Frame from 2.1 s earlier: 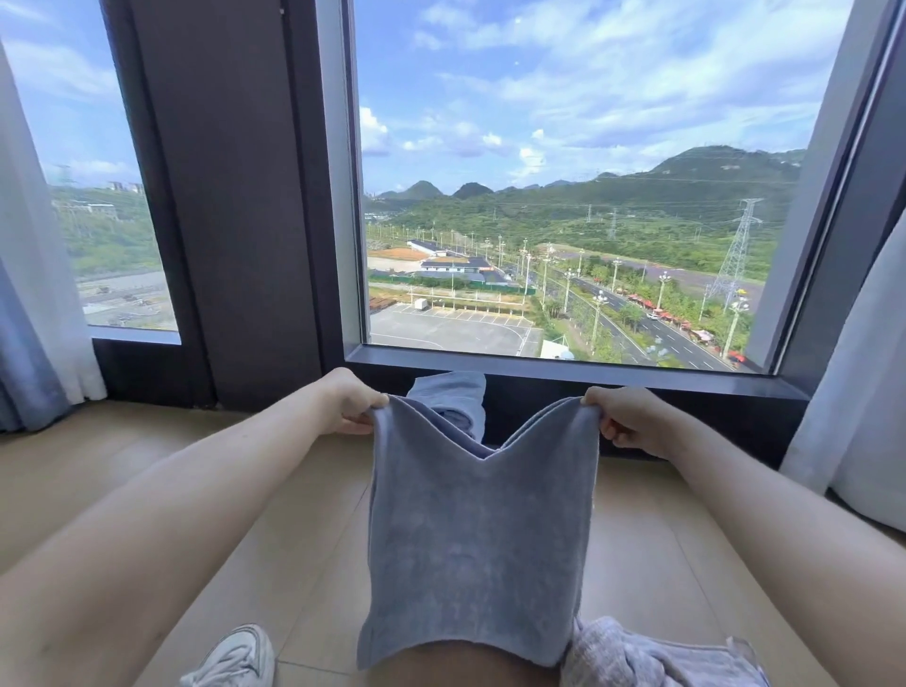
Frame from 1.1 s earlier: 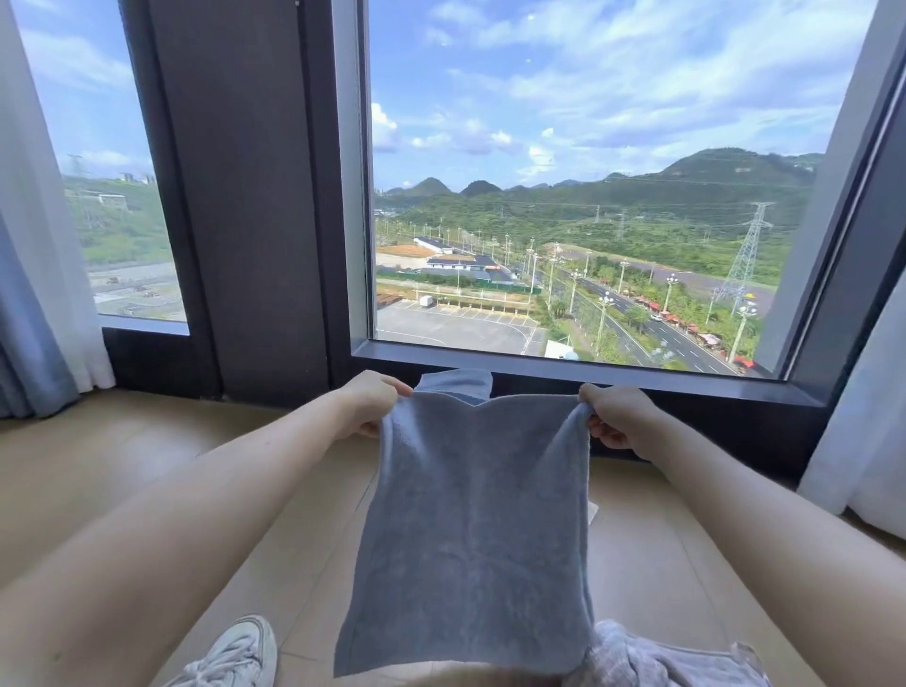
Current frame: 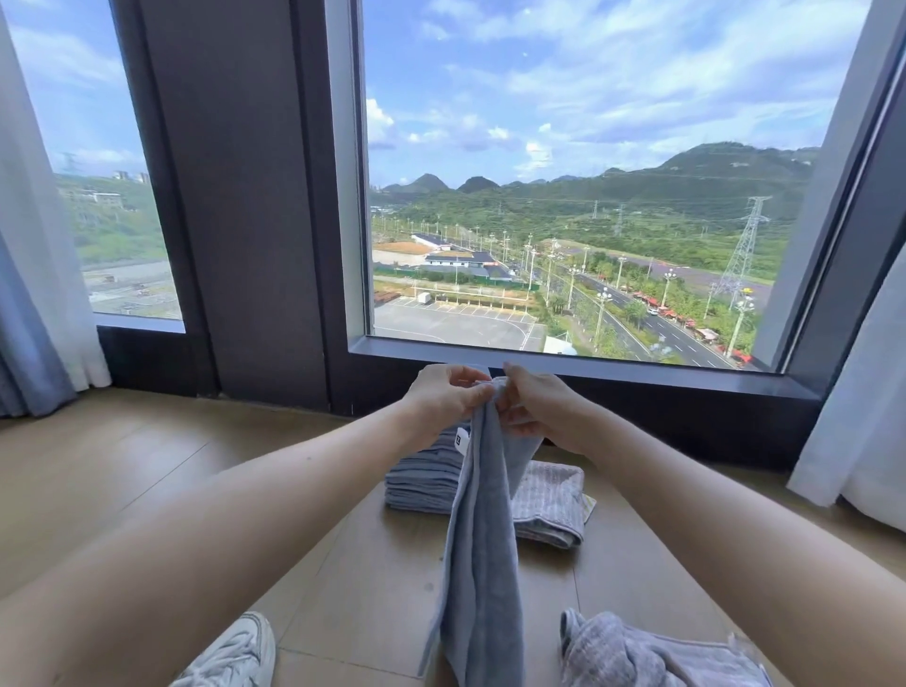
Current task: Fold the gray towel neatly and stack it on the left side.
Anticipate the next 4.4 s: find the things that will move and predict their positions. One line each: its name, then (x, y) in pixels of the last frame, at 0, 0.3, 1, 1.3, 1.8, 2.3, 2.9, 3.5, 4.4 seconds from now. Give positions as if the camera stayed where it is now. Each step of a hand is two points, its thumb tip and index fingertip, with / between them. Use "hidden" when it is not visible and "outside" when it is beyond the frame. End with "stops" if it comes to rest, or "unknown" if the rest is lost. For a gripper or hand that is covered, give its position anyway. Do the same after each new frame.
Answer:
gray towel: (481, 545) (475, 549) (451, 506) (481, 509) (465, 492) (527, 531) (501, 470) (484, 449) (456, 424)
left hand: (494, 389)/(490, 383) (499, 394)/(491, 382) (445, 378)/(461, 366) (419, 377)/(433, 374) (423, 353)/(425, 351) (488, 406)/(483, 393) (450, 332)/(458, 335) (372, 334)/(381, 341) (325, 356)/(330, 372)
right hand: (500, 362)/(488, 401) (512, 337)/(476, 406) (535, 412)/(571, 435) (531, 401)/(544, 411) (524, 399)/(530, 391) (482, 393)/(496, 389) (517, 429)/(513, 418) (550, 420)/(557, 429) (572, 404)/(575, 418)

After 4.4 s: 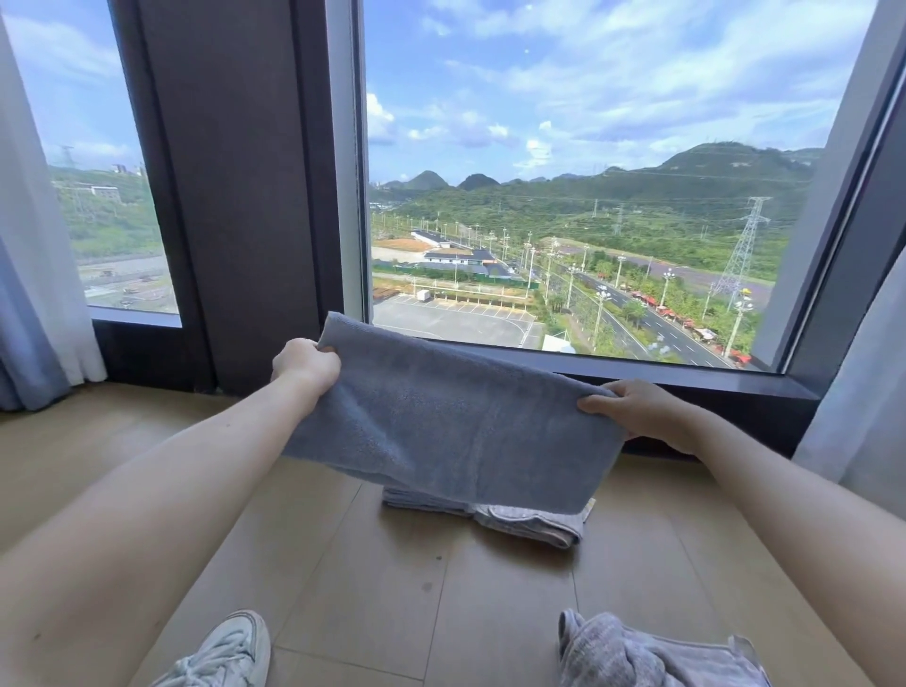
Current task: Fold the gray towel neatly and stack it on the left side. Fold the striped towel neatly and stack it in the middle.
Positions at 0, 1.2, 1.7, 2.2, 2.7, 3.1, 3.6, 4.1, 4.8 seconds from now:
gray towel: (456, 422) (499, 426) (493, 391) (488, 401) (467, 357) (474, 336) (453, 330) (447, 380) (453, 372)
left hand: (322, 352)/(328, 368) (503, 402)/(469, 361) (454, 362)/(458, 376) (470, 388)/(439, 347) (434, 338)/(405, 289) (445, 311)/(421, 270) (434, 318)/(418, 293) (411, 382)/(418, 372) (446, 386)/(455, 386)
right hand: (574, 403)/(576, 417) (508, 322)/(477, 371) (531, 361)/(512, 406) (524, 377)/(544, 347) (521, 332)/(519, 303) (527, 308)/(535, 288) (478, 315)/(492, 299) (465, 377)/(469, 364) (525, 407)/(524, 403)

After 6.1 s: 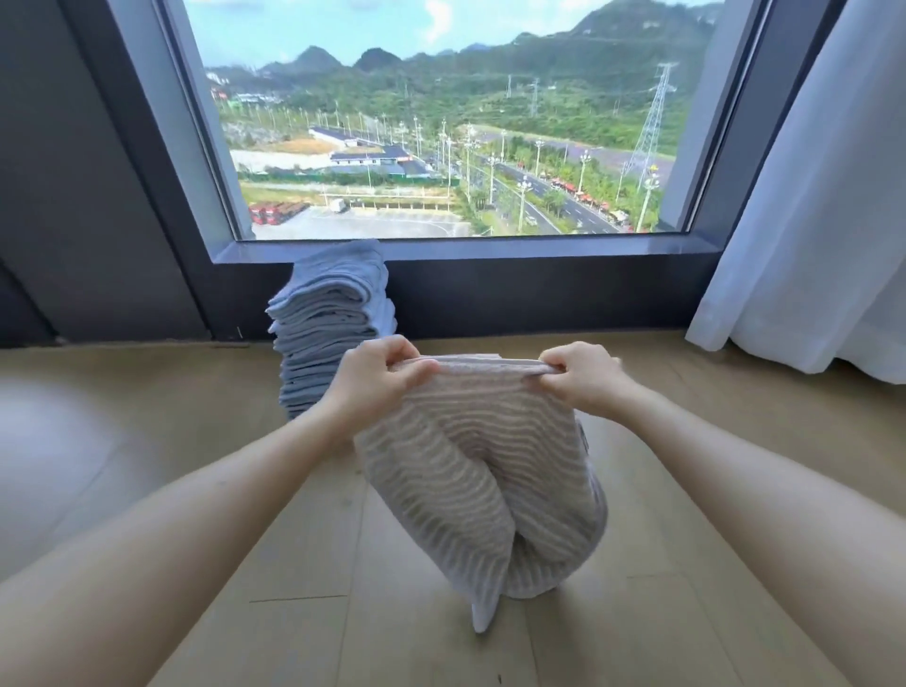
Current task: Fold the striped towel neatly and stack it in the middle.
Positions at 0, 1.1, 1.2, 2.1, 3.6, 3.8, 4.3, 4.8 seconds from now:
striped towel with yellow tag: (484, 475) (221, 450) (212, 450) (226, 470) (233, 393) (141, 436) (220, 425) (244, 427)
left hand: (440, 361)/(422, 373) (200, 307)/(193, 334) (239, 305)/(237, 324) (384, 342)/(378, 320) (226, 261)/(247, 277) (244, 289)/(258, 306) (290, 287)/(304, 297) (274, 283)/(294, 294)
right hand: (531, 369)/(556, 392) (448, 308)/(449, 330) (418, 299)/(418, 324) (362, 232)/(349, 339) (471, 282)/(454, 282) (473, 305)/(465, 300) (410, 333)/(402, 290) (429, 316)/(440, 325)

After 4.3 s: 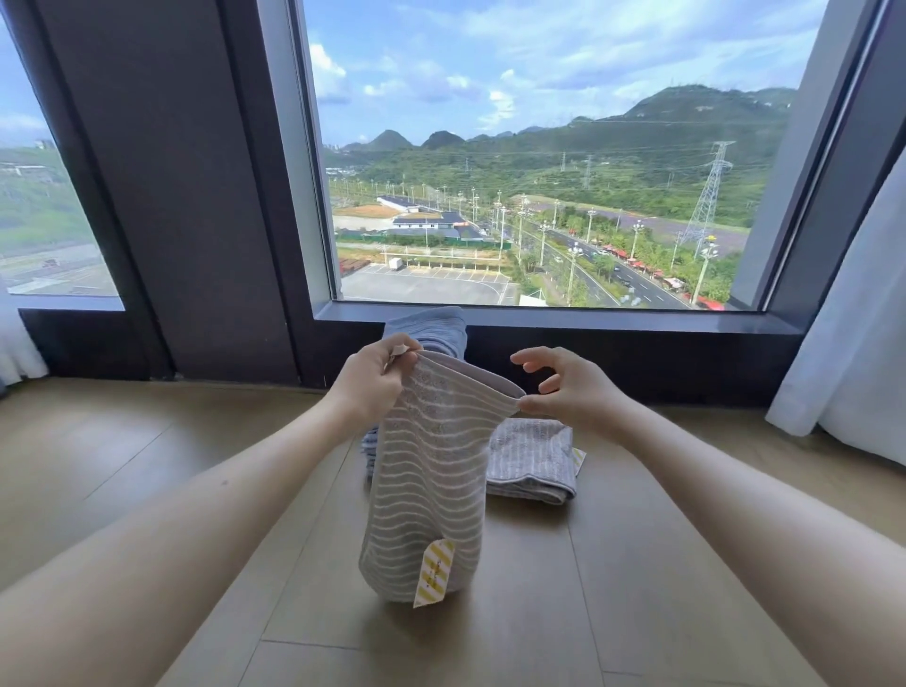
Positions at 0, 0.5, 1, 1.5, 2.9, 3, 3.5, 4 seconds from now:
striped towel with yellow tag: (432, 475) (448, 477) (476, 466) (483, 471) (455, 439) (451, 445) (361, 447) (466, 468)
left hand: (413, 352)/(425, 361) (400, 347)/(414, 357) (412, 389)/(414, 387) (474, 355)/(481, 371) (314, 359)/(323, 386) (309, 358)/(318, 385) (397, 360)/(407, 365) (418, 321)/(418, 334)
right hand: (513, 399)/(506, 359) (530, 384)/(542, 394) (512, 357)/(515, 358) (478, 367)/(485, 357) (585, 405)/(590, 422) (604, 406)/(604, 426) (550, 444)/(558, 449) (531, 489)/(527, 439)

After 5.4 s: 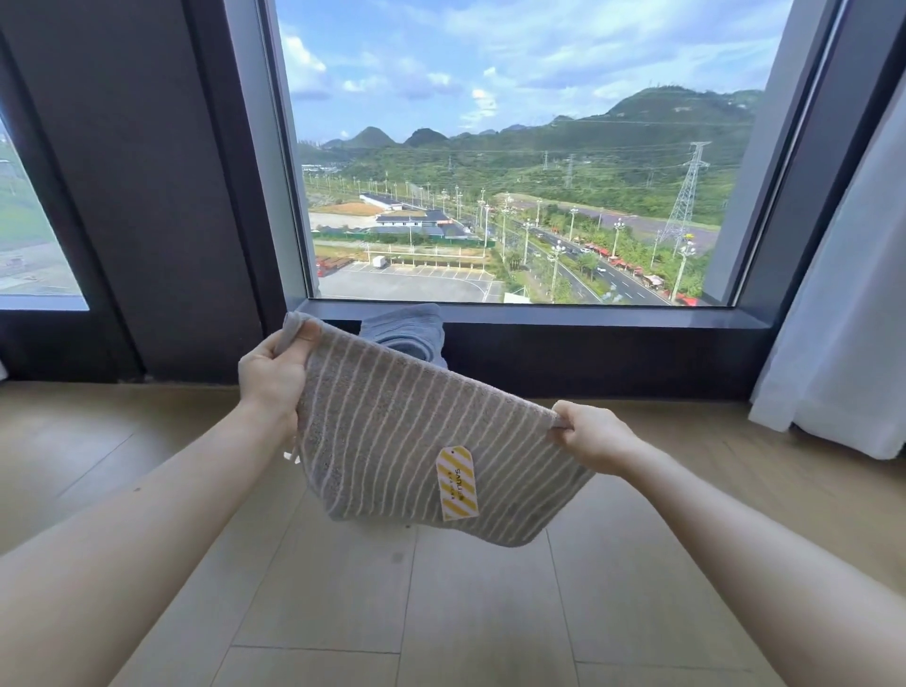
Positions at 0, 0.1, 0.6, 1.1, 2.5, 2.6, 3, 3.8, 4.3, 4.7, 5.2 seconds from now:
striped towel with yellow tag: (429, 436) (429, 441) (420, 457) (423, 476) (471, 446) (474, 459) (507, 464) (504, 439) (504, 435) (504, 405) (502, 400)
folded striped towel: (505, 455) (505, 455) (505, 455) (505, 455) (505, 455) (505, 455) (505, 455) (505, 455) (510, 444) stops
left hand: (319, 313)/(321, 327) (313, 324)/(315, 338) (292, 364)/(289, 366) (312, 384)/(309, 408) (415, 360)/(440, 358) (410, 367)/(440, 380) (467, 421)/(454, 405) (479, 421)/(471, 406) (510, 481)/(496, 442) (506, 441)/(497, 410) (465, 455)/(472, 429)
right hand: (554, 426)/(557, 439) (554, 419)/(564, 434) (566, 414)/(567, 420) (543, 400)/(561, 418) (499, 398)/(488, 418) (503, 418)/(493, 422) (548, 418)/(561, 410) (529, 427)/(539, 411) (517, 488)/(511, 455) (522, 445)/(512, 417) (469, 473)/(473, 425)

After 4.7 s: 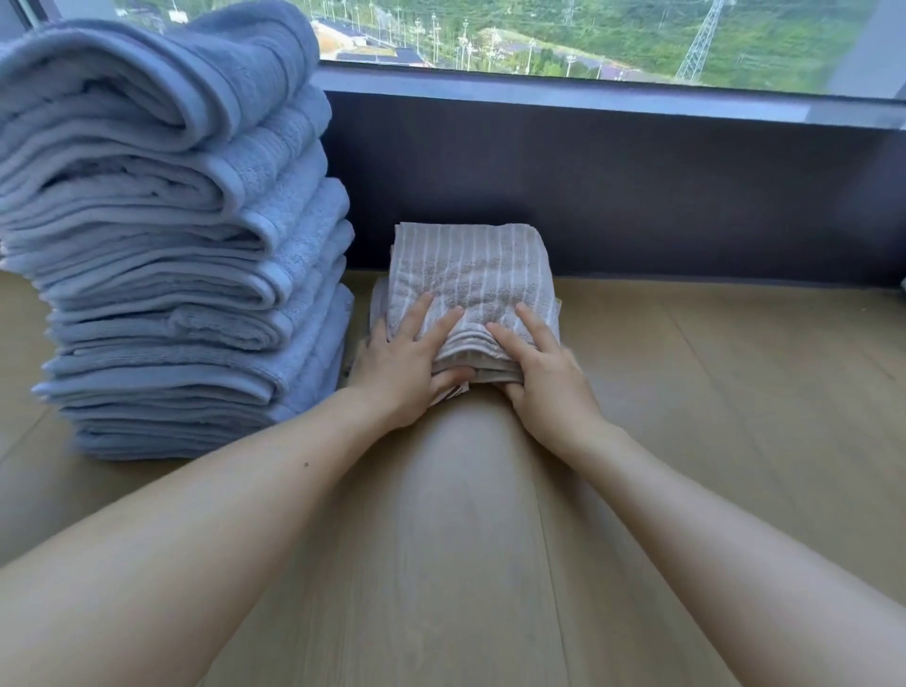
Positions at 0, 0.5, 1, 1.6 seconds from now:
gray towel: (156, 78) (156, 78) (156, 78) (183, 66)
stack of folded gray towels: (191, 297) (191, 297) (212, 313) (260, 266)
left hand: (472, 364)/(457, 301) (355, 426)/(381, 354) (143, 465)/(94, 375) (201, 376)/(162, 339)
right hand: (504, 371)/(486, 314) (366, 468)/(387, 342) (231, 479)/(251, 350) (310, 381)/(302, 315)

